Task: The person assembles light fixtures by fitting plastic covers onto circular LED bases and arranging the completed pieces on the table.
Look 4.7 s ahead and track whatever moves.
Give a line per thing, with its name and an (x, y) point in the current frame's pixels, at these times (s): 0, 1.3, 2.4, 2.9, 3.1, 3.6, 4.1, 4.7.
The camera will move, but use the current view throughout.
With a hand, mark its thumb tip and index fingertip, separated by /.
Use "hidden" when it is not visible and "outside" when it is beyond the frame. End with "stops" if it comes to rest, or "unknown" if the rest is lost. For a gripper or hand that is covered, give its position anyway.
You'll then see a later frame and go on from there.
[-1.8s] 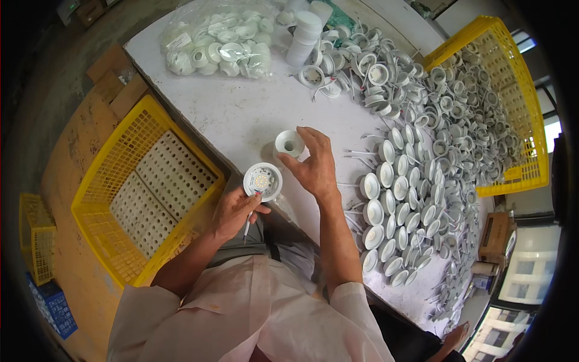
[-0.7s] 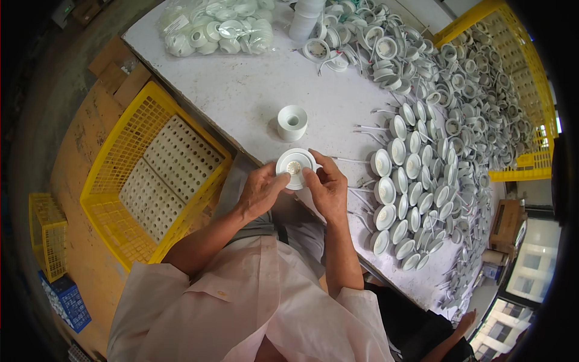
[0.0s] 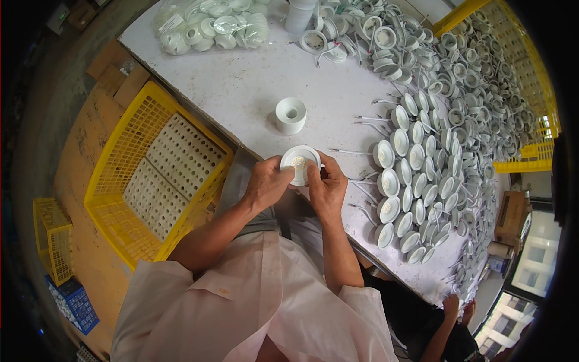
round white LED base with wire: (300, 166) (421, 210) hidden hidden hidden hidden hidden hidden
white plastic cone cover: (300, 166) (420, 209) hidden hidden hidden hidden hidden hidden
round white LED base with wire: hidden hidden hidden hidden (444, 82) (466, 76) (370, 167) (343, 160)
left hand: (291, 169)/(297, 166) (332, 204)/(336, 197) (312, 195)/(319, 187) (299, 180)/(307, 173) (300, 178)/(308, 171) (307, 179)/(311, 172) (363, 177)/(364, 164) (335, 178)/(338, 162)
right hand: (308, 165)/(310, 152) (407, 217)/(433, 200) (449, 136)/(453, 133) (423, 89)/(429, 85) (431, 90)/(438, 89) (456, 88)/(464, 86) (386, 179)/(390, 173) (352, 161)/(356, 148)

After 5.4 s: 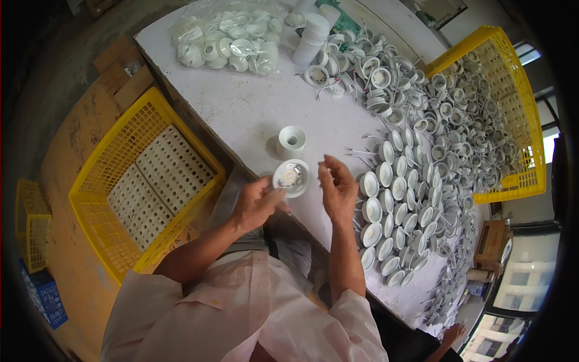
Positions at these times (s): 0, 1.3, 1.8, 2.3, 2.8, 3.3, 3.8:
round white LED base with wire: (291, 178) (281, 174) (289, 184) (290, 188) (294, 193) (301, 205) (376, 243)
white plastic cone cover: (291, 138) (287, 178) (289, 184) (291, 188) (294, 193) (303, 206) (378, 244)
left hand: (283, 192)/(286, 185) (270, 185)/(276, 185) (281, 191)/(285, 187) (280, 192)/(283, 188) (282, 195)/(287, 192) (292, 212)/(294, 209) (331, 241)/(331, 234)
right hand: (317, 172)/(323, 160) (283, 191)/(293, 161) (299, 185)/(300, 174) (299, 187)/(303, 180) (303, 194)/(309, 187) (293, 225)/(310, 193) (361, 254)/(385, 236)

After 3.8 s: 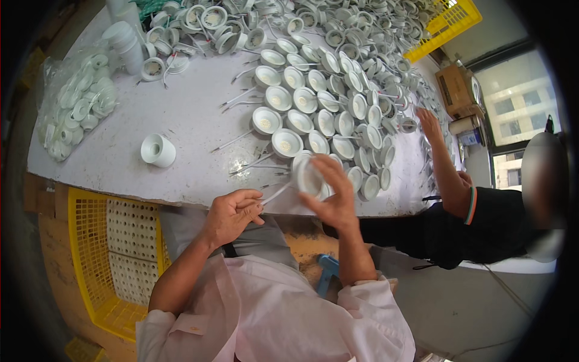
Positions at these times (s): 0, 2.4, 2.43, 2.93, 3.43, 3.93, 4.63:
round white LED base with wire: hidden (309, 19) (311, 19) (279, 100) (225, 171) (182, 188) (179, 184)
white plastic cone cover: (154, 148) (154, 148) (154, 148) (154, 148) (154, 148) (154, 148) (165, 143)
left hand: (259, 207)/(259, 197) (227, 201)/(227, 191) (227, 201)/(226, 191) (249, 165)/(234, 133) (224, 199)/(210, 181) (177, 211)/(180, 198) (170, 207)/(175, 198)
right hand: (302, 196)/(312, 163) (297, 25)/(313, 10) (300, 24)/(317, 9) (268, 121)/(277, 76) (221, 196)/(222, 160) (173, 161)/(172, 126) (168, 161)/(166, 129)

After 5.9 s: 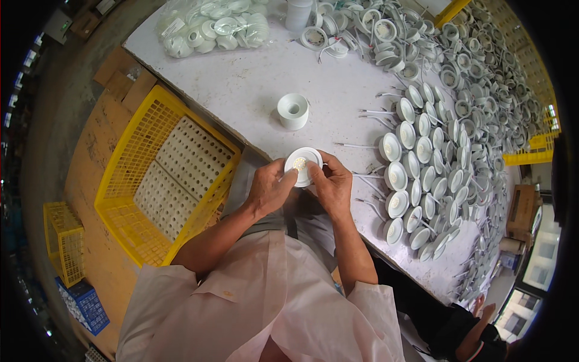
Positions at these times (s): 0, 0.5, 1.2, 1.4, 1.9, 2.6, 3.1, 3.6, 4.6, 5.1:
round white LED base with wire: (304, 167) (320, 168) (351, 152) (373, 125) (388, 118) stops
white plastic cone cover: (304, 167) (320, 168) (351, 152) (373, 125) (389, 118) stops
round white LED base with wire: (410, 71) (410, 71) (410, 71) (410, 71) (410, 71) (397, 73) (403, 65) (391, 123) (293, 167) (281, 163)
left hand: (293, 172)/(297, 166) (312, 174)/(312, 167) (339, 158)/(341, 147) (342, 142)/(342, 131) (321, 156)/(325, 148) (318, 164)/(324, 157) (318, 163)/(324, 156) (359, 143)/(353, 110) (285, 181)/(289, 173) (273, 178)/(278, 171)
right hand: (309, 167)/(310, 155) (327, 170)/(331, 159) (340, 170)/(353, 133) (364, 138)/(372, 107) (383, 126)/(391, 103) (397, 68)/(399, 76) (410, 71)/(408, 68) (404, 129)/(398, 113) (313, 137)/(329, 110) (290, 123)/(302, 92)

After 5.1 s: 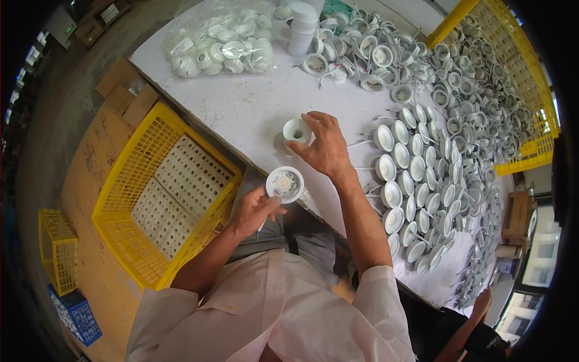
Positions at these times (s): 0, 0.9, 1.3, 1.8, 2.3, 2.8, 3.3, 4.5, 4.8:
round white LED base with wire: (285, 185) (286, 178) (283, 181) (259, 190) (267, 185) (280, 190) (293, 194) (309, 196) (329, 206)
white plastic cone cover: hidden (268, 151) (268, 151) (265, 147) (274, 187) (283, 192) (292, 194) (308, 195) (326, 206)
left hand: (277, 199)/(281, 192) (280, 191)/(284, 183) (276, 190)/(279, 182) (255, 200)/(259, 196) (262, 192)/(268, 192) (275, 197)/(278, 194) (283, 199)/(285, 194) (298, 199)/(300, 199) (319, 206)/(326, 201)
right hand: (293, 147)/(305, 118) (305, 136)/(312, 120) (288, 154)/(285, 139) (272, 164)/(265, 136) (279, 203)/(273, 171) (294, 198)/(299, 178) (298, 196)/(302, 187) (312, 214)/(330, 187) (319, 220)/(338, 194)

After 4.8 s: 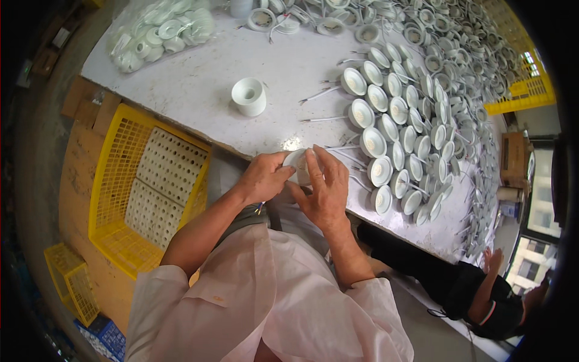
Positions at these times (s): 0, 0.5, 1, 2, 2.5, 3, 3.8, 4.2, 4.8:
round white LED base with wire: (300, 167) (346, 164) (353, 166) stops
white plastic cone cover: (300, 167) (346, 164) (353, 166) stops
left hand: (292, 169)/(300, 162) (339, 162)/(327, 161) (348, 160)/(336, 157) (343, 175)/(350, 159) (344, 174)/(347, 164) (343, 172)/(351, 157) (345, 168)/(350, 158) (348, 170)/(351, 157) (308, 168)/(312, 160)
right hand: (296, 184)/(309, 152) (346, 185)/(369, 165) (392, 187)/(408, 173) (352, 187)/(357, 175) (352, 187)/(357, 176) (352, 186)/(357, 175) (352, 185)/(358, 170) (351, 188)/(358, 171) (382, 100)/(389, 83)

